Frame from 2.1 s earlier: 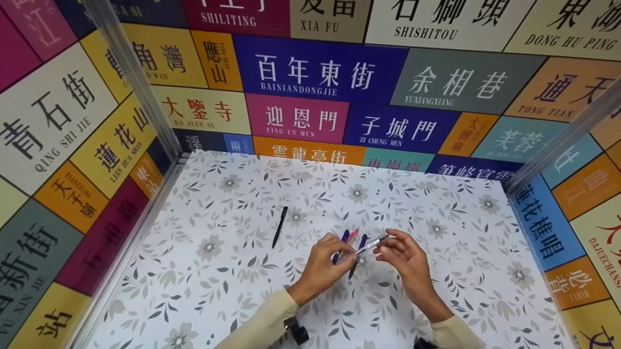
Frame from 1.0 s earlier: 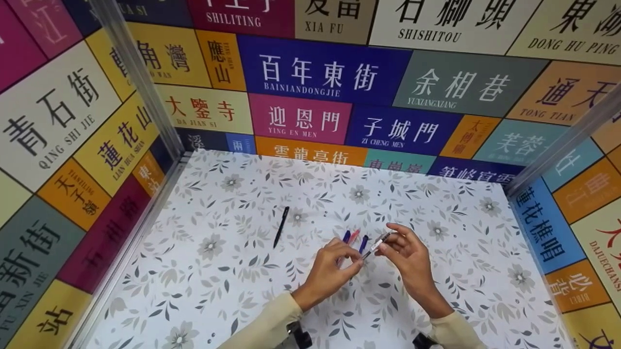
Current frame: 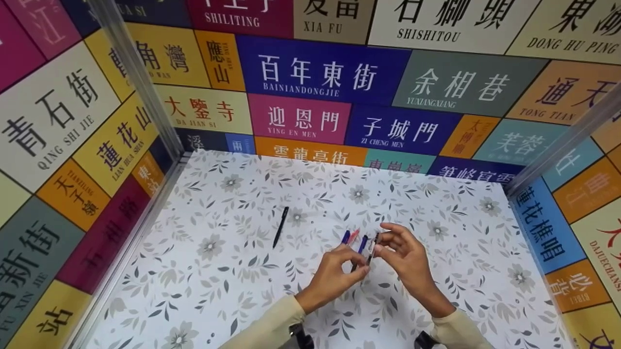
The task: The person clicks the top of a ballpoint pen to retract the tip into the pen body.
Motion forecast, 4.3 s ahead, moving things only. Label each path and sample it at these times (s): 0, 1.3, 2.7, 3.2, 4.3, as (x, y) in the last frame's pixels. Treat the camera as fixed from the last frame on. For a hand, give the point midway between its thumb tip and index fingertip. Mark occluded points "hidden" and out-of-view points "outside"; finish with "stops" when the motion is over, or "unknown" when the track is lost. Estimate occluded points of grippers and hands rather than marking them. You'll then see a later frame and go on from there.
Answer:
clear and white pen: (372, 251) (370, 256) (372, 260) (371, 258) (349, 246)
left hand: (374, 263) (377, 270) (379, 274) (378, 272) (353, 256)
right hand: (384, 232) (379, 239) (381, 244) (381, 241) (397, 236)

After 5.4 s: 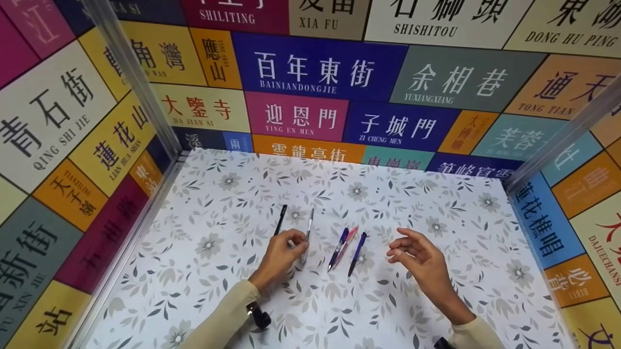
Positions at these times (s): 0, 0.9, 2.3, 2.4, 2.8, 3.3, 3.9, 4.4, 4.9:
clear and white pen: (309, 231) (282, 222) (277, 231) stops
left hand: (313, 238) (291, 229) (277, 241) (276, 241) (276, 240) (281, 237) (294, 233) (305, 235) (315, 239)
right hand: (402, 237) (402, 237) (403, 240) (403, 240) (403, 240) (406, 239) (413, 239) (415, 239) (419, 240)

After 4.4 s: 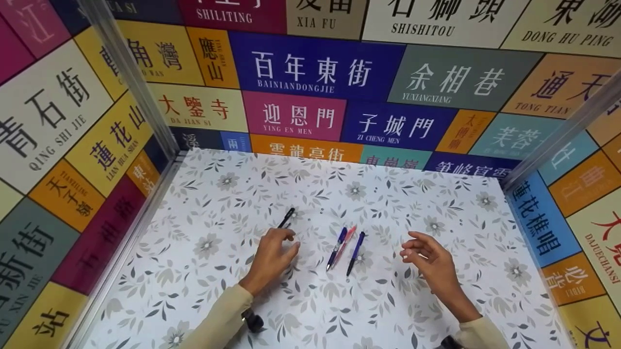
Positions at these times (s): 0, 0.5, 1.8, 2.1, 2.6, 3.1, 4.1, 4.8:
left hand: (303, 235) (314, 239) (337, 247) (340, 246) (340, 244) (342, 246) (337, 247) (336, 249)
right hand: (413, 238) (417, 240) (425, 246) stops

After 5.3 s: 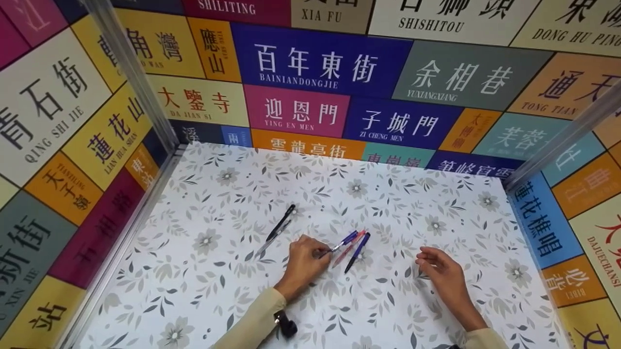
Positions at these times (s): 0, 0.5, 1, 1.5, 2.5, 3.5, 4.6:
blue pen with clear barrel: (338, 246) (343, 247) (349, 244) (356, 244) (360, 243) (364, 246) (371, 249)
left hand: (337, 248) (342, 248) (349, 247) (357, 249) (362, 249) (368, 252) (375, 256)
right hand: (425, 251) (421, 250) (416, 250) (414, 247) (405, 239) (393, 235) (384, 232)

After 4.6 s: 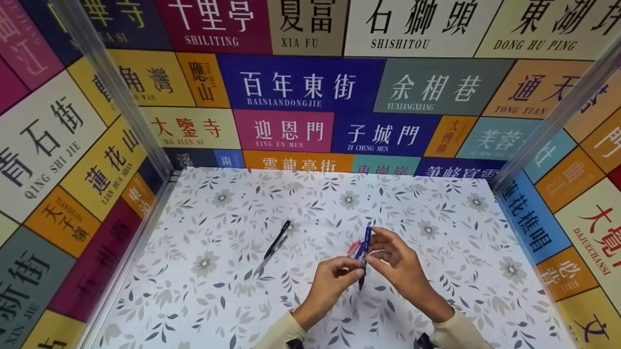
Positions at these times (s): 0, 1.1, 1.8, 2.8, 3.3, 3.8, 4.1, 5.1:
blue pen with clear barrel: (364, 257) (364, 263) (364, 265) (363, 270) (362, 268) (358, 265) (352, 262) (325, 251)
left hand: (369, 264) (370, 271) (369, 272) (368, 276) (368, 275) (363, 271) (357, 267) (330, 256)
right hand: (375, 239) (370, 242) (369, 243) (368, 248) (369, 245) (373, 248) (379, 249) (397, 252)

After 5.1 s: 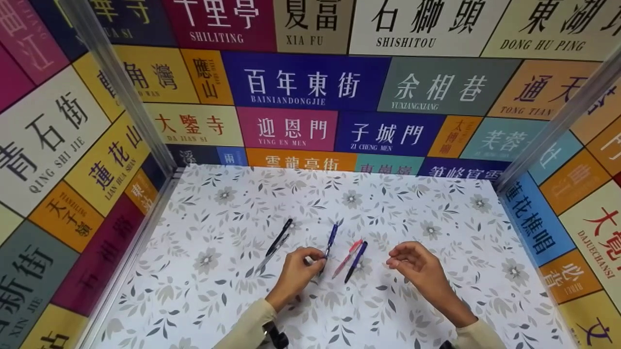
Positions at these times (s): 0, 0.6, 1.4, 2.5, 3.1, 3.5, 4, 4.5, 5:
left hand: (332, 254) (322, 253) (320, 253) (317, 249) (319, 249) (331, 251) (345, 255) stops
right hand: (399, 252) (403, 256) (406, 257) (406, 259) (411, 261) (413, 260) stops

